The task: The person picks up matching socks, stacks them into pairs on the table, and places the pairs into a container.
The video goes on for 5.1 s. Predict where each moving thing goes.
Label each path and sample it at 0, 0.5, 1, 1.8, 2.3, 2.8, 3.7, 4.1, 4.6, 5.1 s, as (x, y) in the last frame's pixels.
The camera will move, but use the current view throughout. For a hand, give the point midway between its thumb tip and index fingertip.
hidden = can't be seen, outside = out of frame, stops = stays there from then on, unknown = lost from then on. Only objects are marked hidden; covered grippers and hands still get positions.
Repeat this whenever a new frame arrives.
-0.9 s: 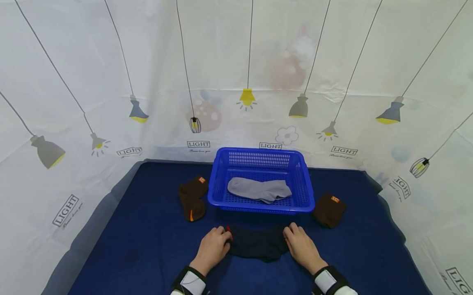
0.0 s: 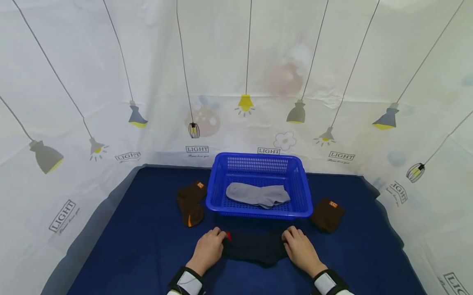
dark navy sock pair with red marks: (254, 248) (253, 249) (252, 249) (253, 248) (256, 239) (258, 227) (259, 201) (258, 191) (258, 184) (258, 183)
left hand: (224, 235) (223, 238) (224, 241) (224, 238) (225, 231) (225, 220) (229, 195) (230, 185) (231, 178) (234, 175)
right hand: (282, 237) (280, 237) (278, 237) (279, 236) (285, 230) (289, 219) (287, 193) (284, 182) (282, 176) (280, 173)

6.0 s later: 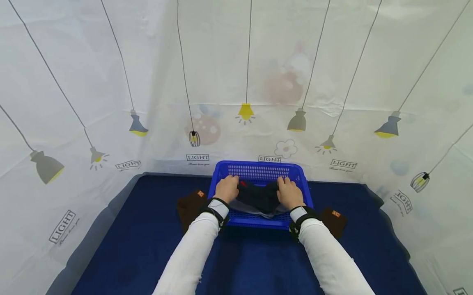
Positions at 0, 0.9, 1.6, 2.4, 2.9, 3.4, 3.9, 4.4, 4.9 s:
left hand: (238, 184) (236, 190) (238, 200) (239, 196) (240, 207) (239, 226) (237, 243) (231, 240) (214, 225)
right hand: (277, 186) (278, 193) (277, 202) (269, 196) (263, 205) (265, 222) (268, 240) stops

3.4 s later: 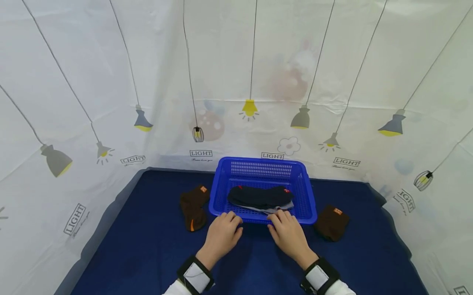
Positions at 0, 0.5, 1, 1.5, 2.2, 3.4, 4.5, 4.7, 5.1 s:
brown sock with orange marks: (194, 206) (194, 206) (194, 206) (194, 206) (194, 206) (195, 201) (193, 225) (195, 229) (202, 234)
left hand: (242, 222) (239, 238) (234, 235) (217, 221) (207, 204) (198, 206) (195, 228) (196, 233) (201, 238)
right hand: (267, 218) (270, 236) (269, 234) (267, 237) (265, 239) (265, 240) (261, 237) stops

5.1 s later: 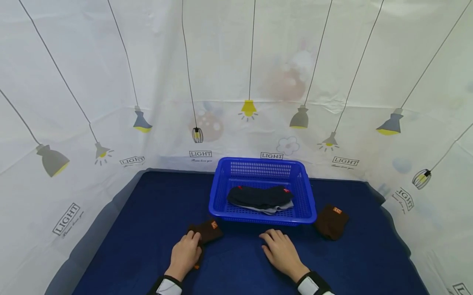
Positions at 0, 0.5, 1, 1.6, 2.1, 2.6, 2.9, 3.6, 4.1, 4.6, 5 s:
brown sock with orange marks: (202, 234) (217, 237) (237, 239) (256, 238) (266, 237) (267, 239) (267, 240) (264, 239) (264, 240) (261, 243) (261, 245)
left hand: (201, 238) (216, 243) (234, 241) (252, 240) (261, 239) (259, 241) (258, 243) (258, 253) (255, 249) (243, 242) (236, 239)
right hand: (261, 237) (261, 236) (266, 237) (272, 238) (275, 238) (277, 237) (280, 235) (274, 239) (276, 242) (278, 242) (285, 245)

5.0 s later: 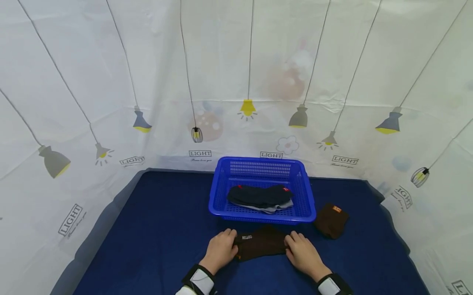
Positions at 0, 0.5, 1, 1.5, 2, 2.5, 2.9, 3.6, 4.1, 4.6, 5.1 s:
brown sock with orange marks: (261, 243) (261, 244) (262, 244) (264, 244) (263, 244) (264, 243) (263, 240) (264, 250) (262, 253) (260, 246) (260, 242)
left hand: (236, 238) (227, 239) (230, 232) (242, 247) (239, 248) (238, 246) (237, 241) (234, 247) (234, 245) (234, 236) (234, 229)
right hand: (285, 244) (287, 247) (286, 243) (286, 245) (285, 247) (285, 245) (286, 241) (287, 247) (285, 243) (283, 233) (283, 228)

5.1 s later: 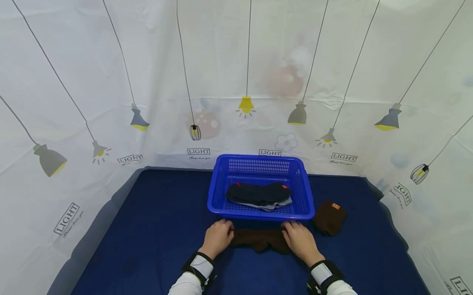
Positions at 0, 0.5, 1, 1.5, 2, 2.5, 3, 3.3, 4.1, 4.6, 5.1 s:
brown sock with orange marks: (259, 239) (258, 237) (258, 237) (258, 238) (259, 243) (261, 250) stops
left hand: (233, 227) (229, 229) (230, 229) (231, 231) (229, 235) (230, 239) (231, 236) (230, 238) (231, 235) (236, 236) (237, 239)
right hand: (282, 225) (283, 229) (281, 232) (281, 234) (285, 234) (286, 238) (285, 235) (285, 236) (284, 233) (304, 223) (314, 214)

